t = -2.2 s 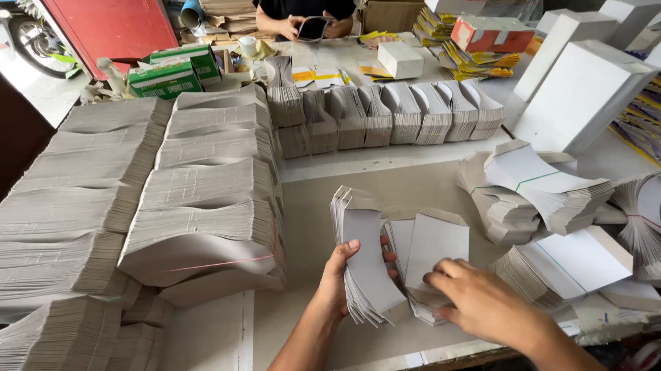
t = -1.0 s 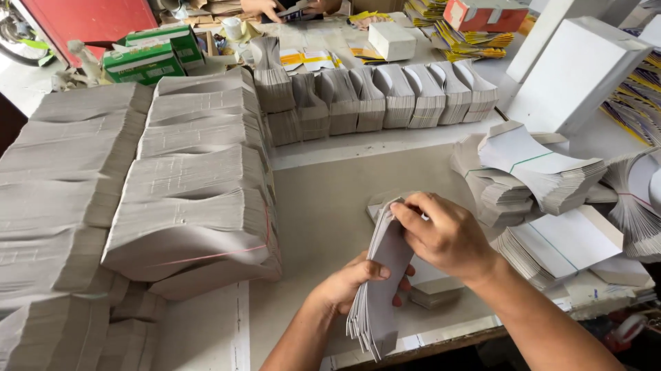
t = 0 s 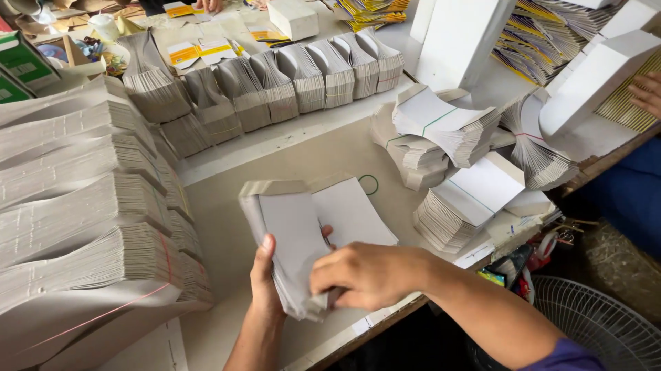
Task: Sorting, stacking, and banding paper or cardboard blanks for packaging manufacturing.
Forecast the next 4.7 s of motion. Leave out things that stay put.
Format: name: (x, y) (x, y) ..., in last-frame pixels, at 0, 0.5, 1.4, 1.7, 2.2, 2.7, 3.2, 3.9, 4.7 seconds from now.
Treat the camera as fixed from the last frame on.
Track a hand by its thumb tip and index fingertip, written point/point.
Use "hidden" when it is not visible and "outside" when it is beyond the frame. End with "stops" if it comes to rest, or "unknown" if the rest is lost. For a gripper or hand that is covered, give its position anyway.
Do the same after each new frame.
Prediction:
fanned stack of cardboard blanks: (286, 247) (286, 249) (296, 257) (289, 253) (292, 253) (318, 275) (283, 249) (319, 266) (296, 243)
left hand: (272, 238)/(306, 221) (279, 248)/(305, 220) (279, 251)/(317, 228) (268, 242)/(305, 218) (273, 242)/(310, 224) (289, 263)/(326, 251) (257, 238)/(293, 214) (304, 268)/(337, 248) (275, 234)/(307, 219)
right hand: (338, 302)/(329, 290) (358, 254)/(345, 225) (365, 267)/(352, 240) (390, 266)/(379, 255) (372, 273)/(375, 253) (337, 233)/(331, 214) (384, 281)/(374, 268) (338, 216)/(335, 204) (355, 314)/(341, 295)

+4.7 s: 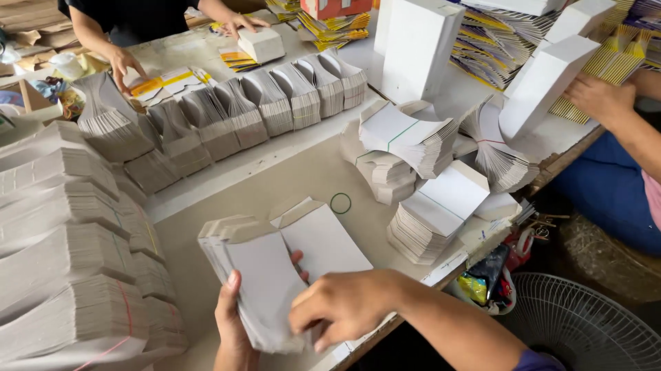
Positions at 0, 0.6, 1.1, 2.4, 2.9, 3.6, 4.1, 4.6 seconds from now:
fanned stack of cardboard blanks: (260, 283) (247, 297) (252, 299) (281, 313) (258, 297) (280, 312) (271, 287) (311, 282)
left hand: (238, 276)/(274, 254) (221, 286)/(262, 255) (228, 285)/(270, 259) (271, 297)/(310, 278) (233, 288)/(280, 261) (273, 312)/(312, 284) (252, 282)/(285, 253) (296, 289)/(320, 265)
right hand: (324, 352)/(308, 334) (350, 308)/(333, 287) (306, 362)/(295, 349) (303, 257)/(303, 234) (360, 318)/(342, 301) (302, 251)/(305, 238) (385, 293)/(372, 268) (332, 235)/(332, 207)

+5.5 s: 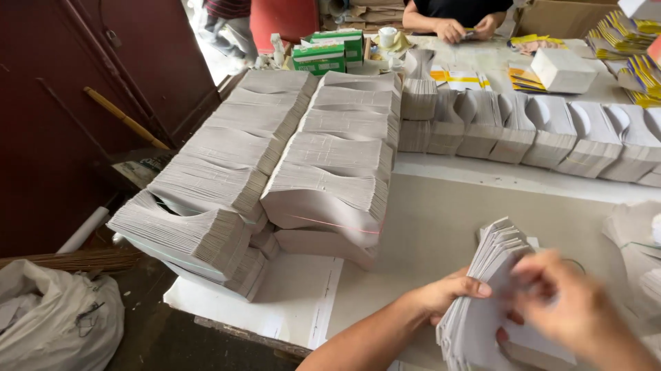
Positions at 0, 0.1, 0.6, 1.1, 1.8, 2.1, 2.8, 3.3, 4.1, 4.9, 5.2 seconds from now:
fanned stack of cardboard blanks: (483, 304) (488, 295) (467, 281) (465, 285) (456, 259) (460, 274) (457, 260) (453, 256) (462, 277) (458, 289) (454, 260)
left hand: (485, 285)/(511, 270) (477, 289)/(508, 283) (457, 265)/(503, 261) (463, 275)/(497, 273) (450, 237)/(483, 242) (462, 268)/(497, 262) (456, 238)/(482, 235) (454, 242)/(482, 240) (468, 268)/(501, 265) (465, 269)/(495, 260) (457, 246)/(479, 240)
right hand: (503, 328)/(502, 299) (540, 266)/(559, 251) (549, 369)/(536, 342) (515, 256)/(527, 236) (498, 332)/(508, 321) (513, 246)/(529, 233) (476, 341)/(496, 322) (509, 326)/(503, 294) (522, 260)/(542, 246) (502, 249)/(520, 242) (507, 323)/(505, 291)

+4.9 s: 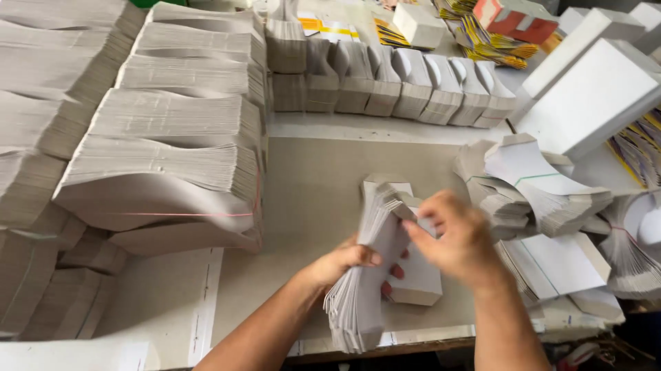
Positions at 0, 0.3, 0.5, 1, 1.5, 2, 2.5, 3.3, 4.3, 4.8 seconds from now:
fanned stack of cardboard blanks: (367, 270) (361, 240) (357, 232) (367, 257) (352, 232) (370, 249) (356, 232) (355, 234) (363, 216) (367, 207)
left hand: (373, 250)/(399, 234) (364, 225)/(384, 215) (357, 217)/(381, 211) (371, 243)/(393, 237) (347, 201)/(375, 211) (376, 253)/(403, 237) (351, 218)/(382, 212) (363, 221)/(373, 211) unknown
right hand: (407, 224)/(424, 216) (410, 295)/(409, 265) (419, 300)/(418, 280) (410, 218)/(421, 202) (424, 301)/(419, 282) (427, 212)/(441, 202) (436, 289)/(435, 277) (426, 296)/(416, 283) (434, 296)/(428, 281) (383, 306)/(369, 283)

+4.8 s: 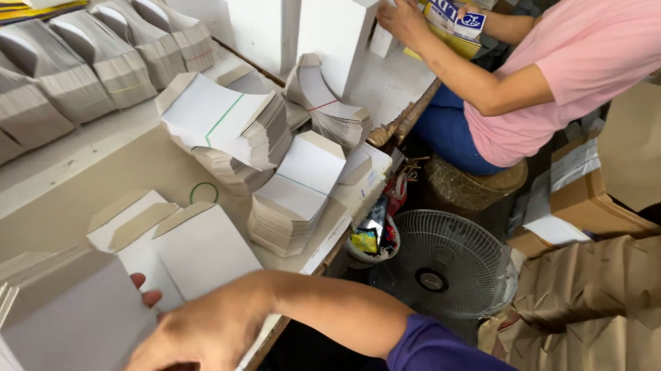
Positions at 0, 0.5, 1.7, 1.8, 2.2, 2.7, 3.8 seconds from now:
fanned stack of cardboard blanks: (72, 317) hidden (118, 366) (128, 352) (68, 366) (120, 343) (123, 332)
right hand: outside (229, 322)/(214, 313) (153, 355)/(136, 326) (155, 299)/(147, 289) (250, 343)/(235, 338) (177, 370)/(142, 367) (154, 300)/(142, 286)

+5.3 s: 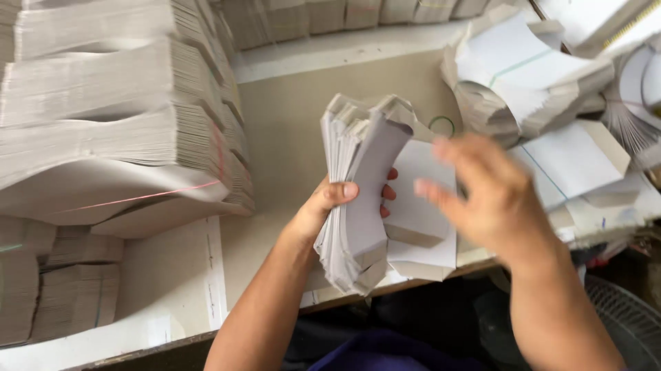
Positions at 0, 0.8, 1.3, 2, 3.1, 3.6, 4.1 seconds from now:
fanned stack of cardboard blanks: (356, 194) (346, 181) (362, 217) (369, 225) (289, 125) (311, 132) (311, 132)
single white cardboard blank: hidden hidden hidden hidden (390, 220) (426, 222) (359, 270)
left hand: (353, 191)/(391, 164) (329, 169)/(372, 151) (361, 208)/(395, 168) (376, 216)/(409, 203) (330, 105)/(272, 64) (360, 301)/(347, 274) (355, 291)/(379, 235)
right hand: (422, 185)/(434, 150) (428, 252)/(433, 232) (404, 228)/(406, 210) (427, 168)/(403, 135) (420, 279)/(406, 265) (420, 299)/(410, 289) (381, 343)/(379, 338)

